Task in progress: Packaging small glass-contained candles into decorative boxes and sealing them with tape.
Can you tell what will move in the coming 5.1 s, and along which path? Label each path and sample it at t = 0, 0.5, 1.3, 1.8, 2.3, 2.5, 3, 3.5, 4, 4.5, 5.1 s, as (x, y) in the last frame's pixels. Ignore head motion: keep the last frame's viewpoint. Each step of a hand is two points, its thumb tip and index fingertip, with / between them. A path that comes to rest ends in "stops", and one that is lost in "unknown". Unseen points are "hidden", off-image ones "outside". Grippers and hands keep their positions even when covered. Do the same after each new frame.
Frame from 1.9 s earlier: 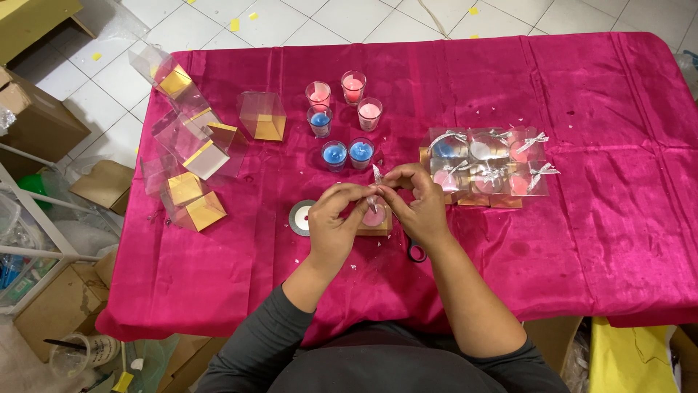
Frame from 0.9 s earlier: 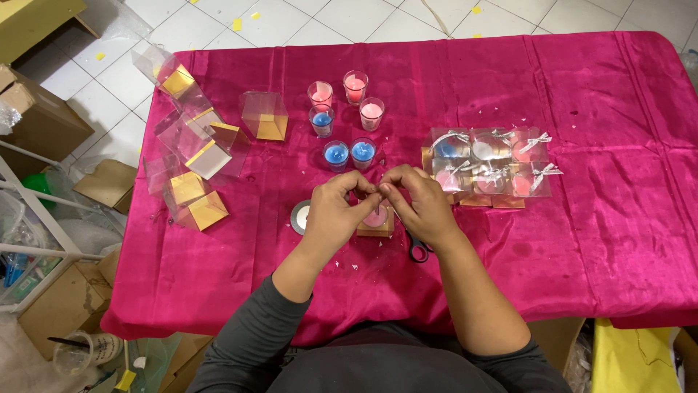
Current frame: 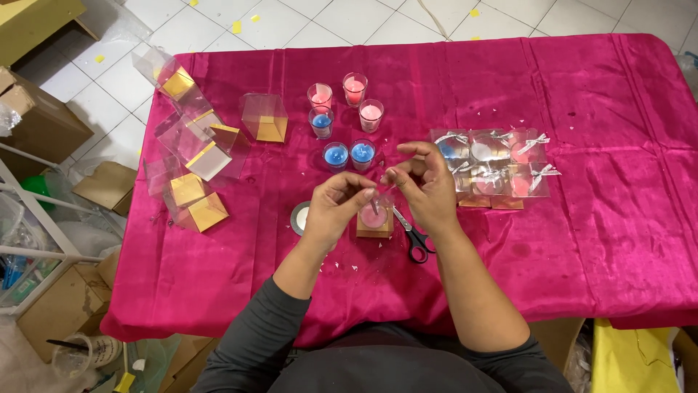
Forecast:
white ribbon piece: (378, 192) (383, 182) (378, 173) (380, 186) (378, 192) (374, 193) (373, 189) (369, 195) (372, 201) (373, 203) (374, 206)
left hand: (376, 192)/(375, 183) (386, 195)/(383, 185) (385, 192)/(378, 174) (374, 190)/(380, 186) (375, 189)/(374, 184) (375, 188)/(373, 179) (367, 186)/(357, 178) (337, 195)/(326, 197) (339, 203)/(349, 199) (368, 214)/(362, 203) (368, 212)/(364, 213)
right hand: (389, 169)/(397, 147) (380, 173)/(386, 144) (387, 175)/(386, 175) (380, 173)/(379, 171) (383, 197)/(387, 171) (378, 201)/(375, 191) (383, 189)/(388, 186) (414, 185)/(417, 185) (413, 195)/(400, 198) (381, 207)/(385, 200) (382, 208)/(384, 207)

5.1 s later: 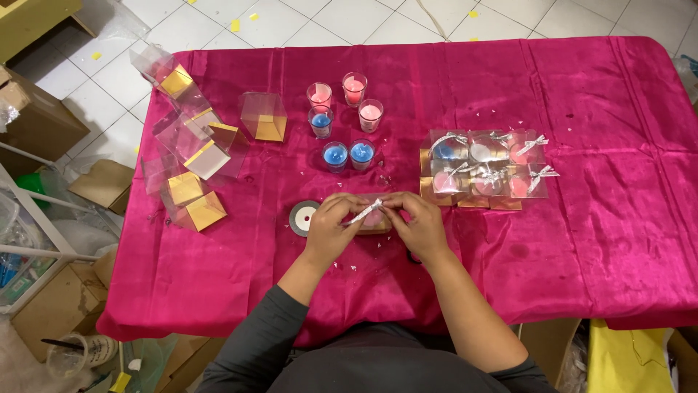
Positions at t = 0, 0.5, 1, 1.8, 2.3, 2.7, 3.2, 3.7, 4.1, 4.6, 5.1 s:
clear gold-based box with pink candle: (374, 216) (374, 230) stops
white ribbon piece: (373, 206) (375, 221) (377, 218) (379, 217) (378, 219) (380, 220) (380, 217) (380, 214) (380, 216) stops
left hand: (367, 212)/(363, 213) (371, 227)/(369, 222) (366, 220)/(370, 219) (363, 223)/(364, 219) (371, 225)/(368, 220) (372, 224)/(372, 218) (368, 220)/(370, 218) (362, 219)/(366, 215) (367, 224)/(368, 222) (371, 224)/(367, 218) (369, 219)/(371, 216)
right hand: (382, 208)/(383, 207) (381, 220)/(383, 220) (385, 216)/(387, 217) (391, 217)/(396, 215) (377, 225)/(378, 207) (378, 222)/(376, 214) (382, 219)/(382, 214) (387, 213)/(386, 212) (387, 218)/(390, 217) (374, 226)/(379, 216) (379, 218)/(378, 214)

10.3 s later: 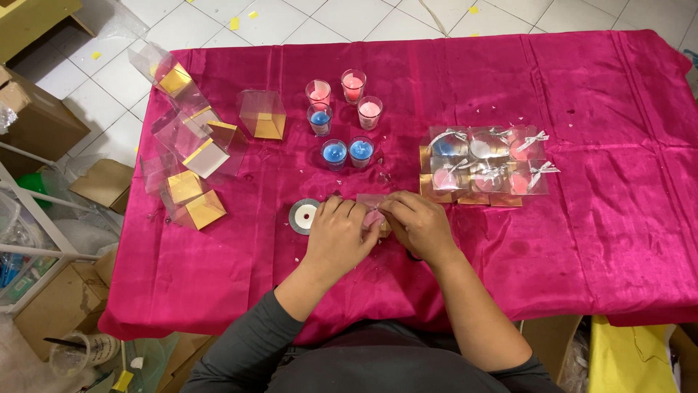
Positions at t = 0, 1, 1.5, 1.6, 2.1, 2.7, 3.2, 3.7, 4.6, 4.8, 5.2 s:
clear gold-based box with pink candle: (374, 217) (375, 218) (376, 220) (376, 221) (375, 223) (369, 226) stops
left hand: (376, 225)/(363, 215) (357, 220)/(357, 214) (363, 223)/(358, 219) (363, 222)/(358, 219) (366, 225)/(365, 222) (373, 218)/(373, 217) (375, 220)/(372, 216) (376, 215)/(371, 212) (379, 219)/(372, 215) stops
right hand: (384, 207)/(381, 210) (382, 207)/(385, 212) (391, 216)/(390, 215) (393, 219)/(394, 215) (390, 231)/(388, 222) (373, 223)/(378, 227) (372, 219)/(376, 219) (375, 219)/(377, 216) stops

